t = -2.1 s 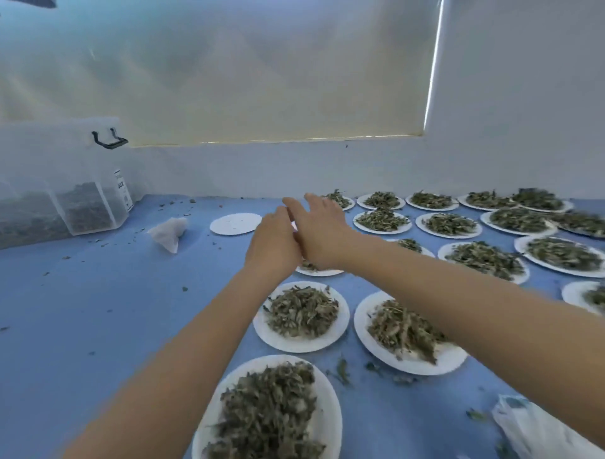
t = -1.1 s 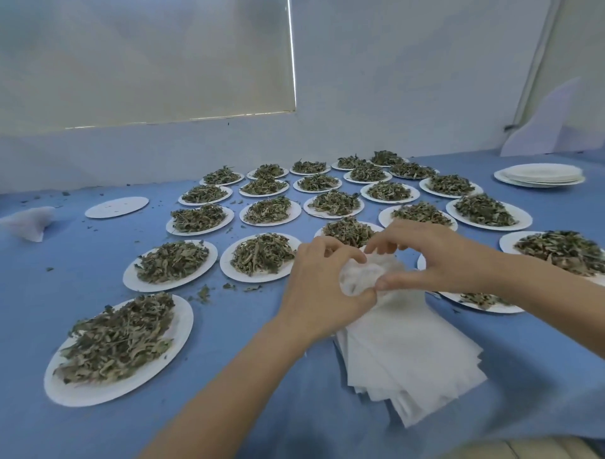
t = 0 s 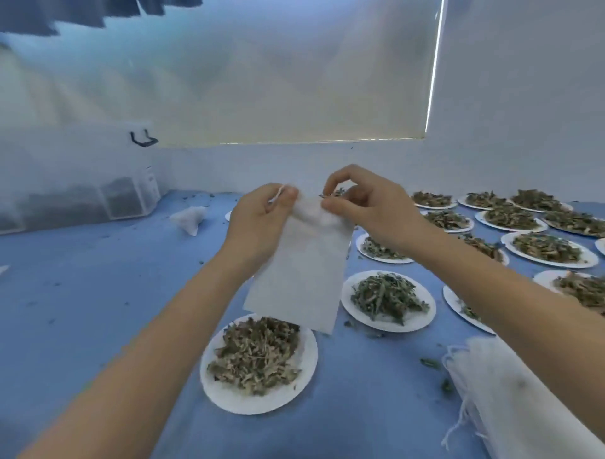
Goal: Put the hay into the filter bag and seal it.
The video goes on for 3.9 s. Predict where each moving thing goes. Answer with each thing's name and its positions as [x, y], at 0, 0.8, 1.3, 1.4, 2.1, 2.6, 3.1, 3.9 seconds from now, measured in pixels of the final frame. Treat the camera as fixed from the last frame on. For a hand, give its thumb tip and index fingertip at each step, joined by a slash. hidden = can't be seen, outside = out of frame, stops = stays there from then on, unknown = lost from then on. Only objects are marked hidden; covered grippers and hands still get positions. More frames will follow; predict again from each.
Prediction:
white drawstring filter bag: [302, 265] [278, 270] [279, 235] [225, 231] [249, 258] [224, 301] [226, 290] [255, 279]
left hand: [291, 184]/[298, 204] [270, 197]/[278, 203] [265, 209]/[273, 194] [275, 242]/[277, 194] [224, 258]/[229, 231] [201, 315]/[208, 295] [204, 308]/[211, 284] [246, 294]/[238, 279]
right hand: [320, 200]/[324, 196] [261, 218]/[279, 232] [274, 203]/[269, 220] [277, 205]/[271, 216] [249, 232]/[241, 237] [282, 339]/[261, 313] [279, 305]/[266, 296] [240, 289]/[229, 282]

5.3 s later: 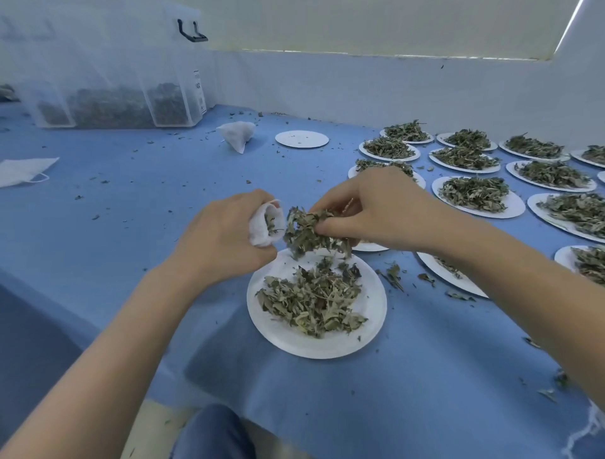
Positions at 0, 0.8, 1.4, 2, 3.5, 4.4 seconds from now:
white drawstring filter bag: [266, 224] [279, 230] [296, 231] [298, 232] [269, 219] [267, 216]
portion of dried hay: [314, 233] [313, 218] [322, 224] [317, 295] [317, 295] [335, 234]
left hand: [264, 244]/[275, 209] [294, 245]/[289, 209] [302, 239]/[304, 216] [308, 241]/[311, 209] [253, 242]/[261, 202] [261, 236]/[266, 207]
right hand: [310, 224]/[301, 216] [312, 210]/[302, 207] [301, 224]/[291, 226] [295, 233]/[307, 190] [308, 240]/[308, 242] [323, 235]/[313, 231]

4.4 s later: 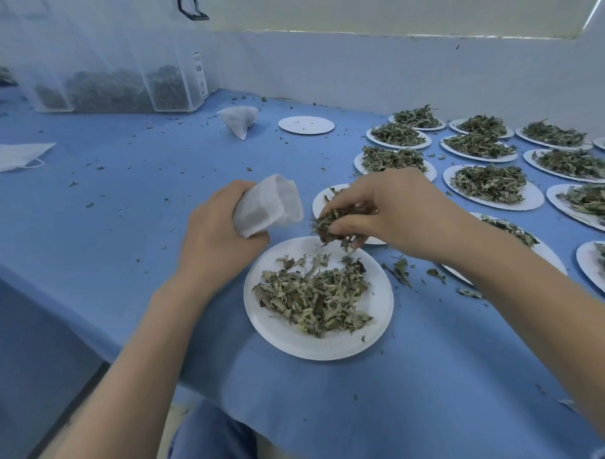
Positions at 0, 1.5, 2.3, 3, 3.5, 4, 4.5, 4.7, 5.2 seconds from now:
white drawstring filter bag: [266, 205] [263, 223] [267, 227] [259, 227] [254, 220] [248, 217] [257, 209] [274, 204] [283, 214]
portion of dried hay: [338, 225] [288, 211] [310, 292] [310, 292] [310, 292] [283, 290] [317, 230] [330, 205] [316, 209]
left hand: [260, 227]/[265, 196] [277, 234]/[260, 202] [282, 237]/[267, 201] [281, 239]/[260, 197] [270, 232]/[254, 198] [253, 236]/[245, 204] [266, 228]/[255, 191] [279, 222]/[274, 183] [302, 233]/[287, 193]
right hand: [326, 227]/[315, 222] [287, 223]/[259, 201] [285, 221]/[273, 223] [270, 229]/[274, 234] [283, 211]/[260, 197] [262, 299]/[269, 281] [312, 231]/[296, 219] [326, 200]/[310, 191] [305, 215]/[316, 200]

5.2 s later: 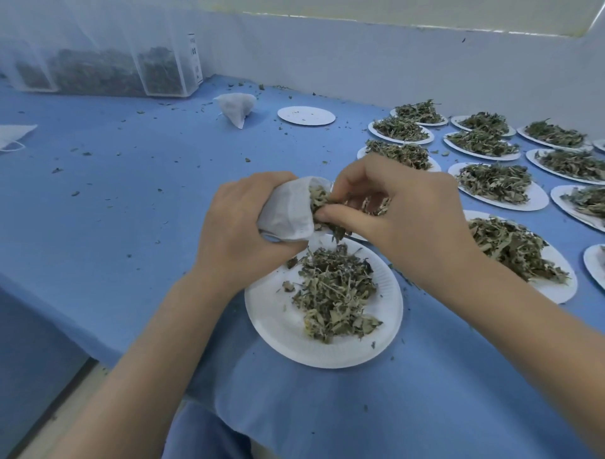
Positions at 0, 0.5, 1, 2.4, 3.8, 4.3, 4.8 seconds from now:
white drawstring filter bag: [287, 209] [306, 203] [312, 200] [286, 202] [299, 207] [302, 218] [299, 213]
portion of dried hay: [326, 206] [356, 212] [335, 292] [335, 292] [336, 199] [330, 211] [329, 292]
left hand: [307, 231]/[293, 187] [329, 212]/[315, 178] [340, 204]/[325, 173] [277, 218]/[281, 186] [297, 226]/[290, 188] [318, 238]/[309, 196] [330, 227]/[307, 191]
right hand: [315, 212]/[327, 197] [335, 211]/[315, 202] [343, 209]/[307, 185] [360, 295]/[328, 270] [336, 199]/[339, 198] [317, 219]/[310, 215] [317, 213]/[328, 230]

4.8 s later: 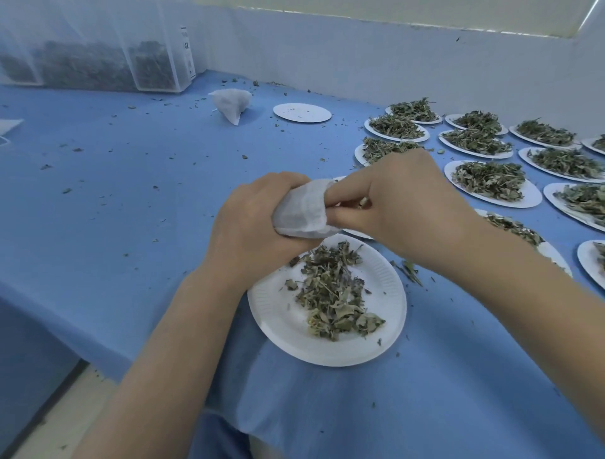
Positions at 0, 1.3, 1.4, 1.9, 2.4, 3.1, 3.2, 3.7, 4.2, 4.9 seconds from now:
white drawstring filter bag: [302, 210] [281, 198] [285, 201] [289, 212] [283, 209] [288, 205] [289, 205] [286, 204] [289, 207] [286, 210]
portion of dried hay: [334, 290] [335, 281] [336, 268] [334, 209] [317, 215] [338, 288] [338, 288] [331, 272] [355, 212] [314, 208]
left hand: [334, 224]/[310, 188] [285, 212]/[278, 180] [292, 216]/[284, 183] [311, 233]/[301, 190] [315, 227]/[300, 186] [316, 221]/[300, 185] [315, 218]/[299, 185] [317, 220]/[294, 184] [322, 225]/[305, 183] [326, 223]/[307, 176]
right hand: [322, 210]/[333, 227] [317, 282]/[302, 268] [331, 265]/[312, 254] [325, 199]/[310, 192] [319, 208]/[310, 215] [339, 187]/[318, 182] [347, 205]/[335, 196] [307, 273]/[300, 255] [345, 220]/[335, 215] [314, 218]/[301, 216]

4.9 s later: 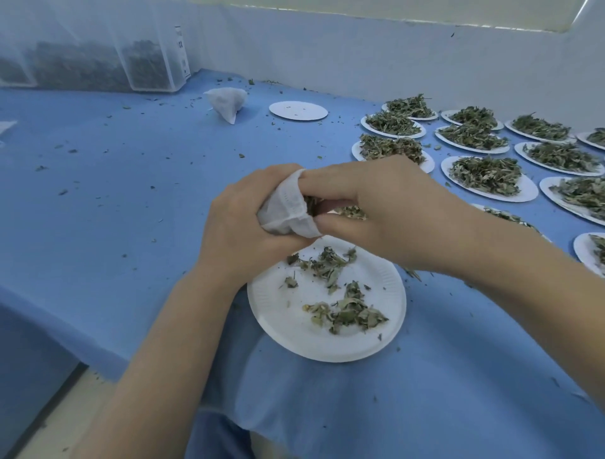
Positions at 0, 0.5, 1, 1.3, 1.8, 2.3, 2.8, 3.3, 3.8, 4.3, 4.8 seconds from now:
white drawstring filter bag: [285, 207] [295, 216] [283, 208] [277, 195] [276, 193] [276, 193] [276, 195] [280, 198] [283, 209] [277, 204] [283, 212]
portion of dried hay: [313, 204] [341, 294] [341, 294] [341, 294] [337, 292] [341, 297] [347, 300] [346, 283] [315, 196] [300, 198] hidden
left hand: [324, 219]/[305, 173] [332, 226]/[321, 185] [325, 226]/[301, 160] [291, 209]/[279, 174] [285, 206]/[274, 180] [285, 208]/[277, 184] [284, 207]/[281, 183] [288, 212]/[282, 188] [301, 222]/[291, 188] [300, 217]/[293, 186] [313, 225]/[303, 199]
right hand: [313, 215]/[300, 213] [311, 208]/[320, 222] [296, 213]/[296, 221] [331, 196]/[321, 196] [331, 244]/[304, 251] [352, 253]/[289, 252] [346, 309]/[319, 268] [332, 291]/[320, 283] [311, 196]/[302, 197] [303, 194]/[293, 199] [295, 204]/[283, 211]

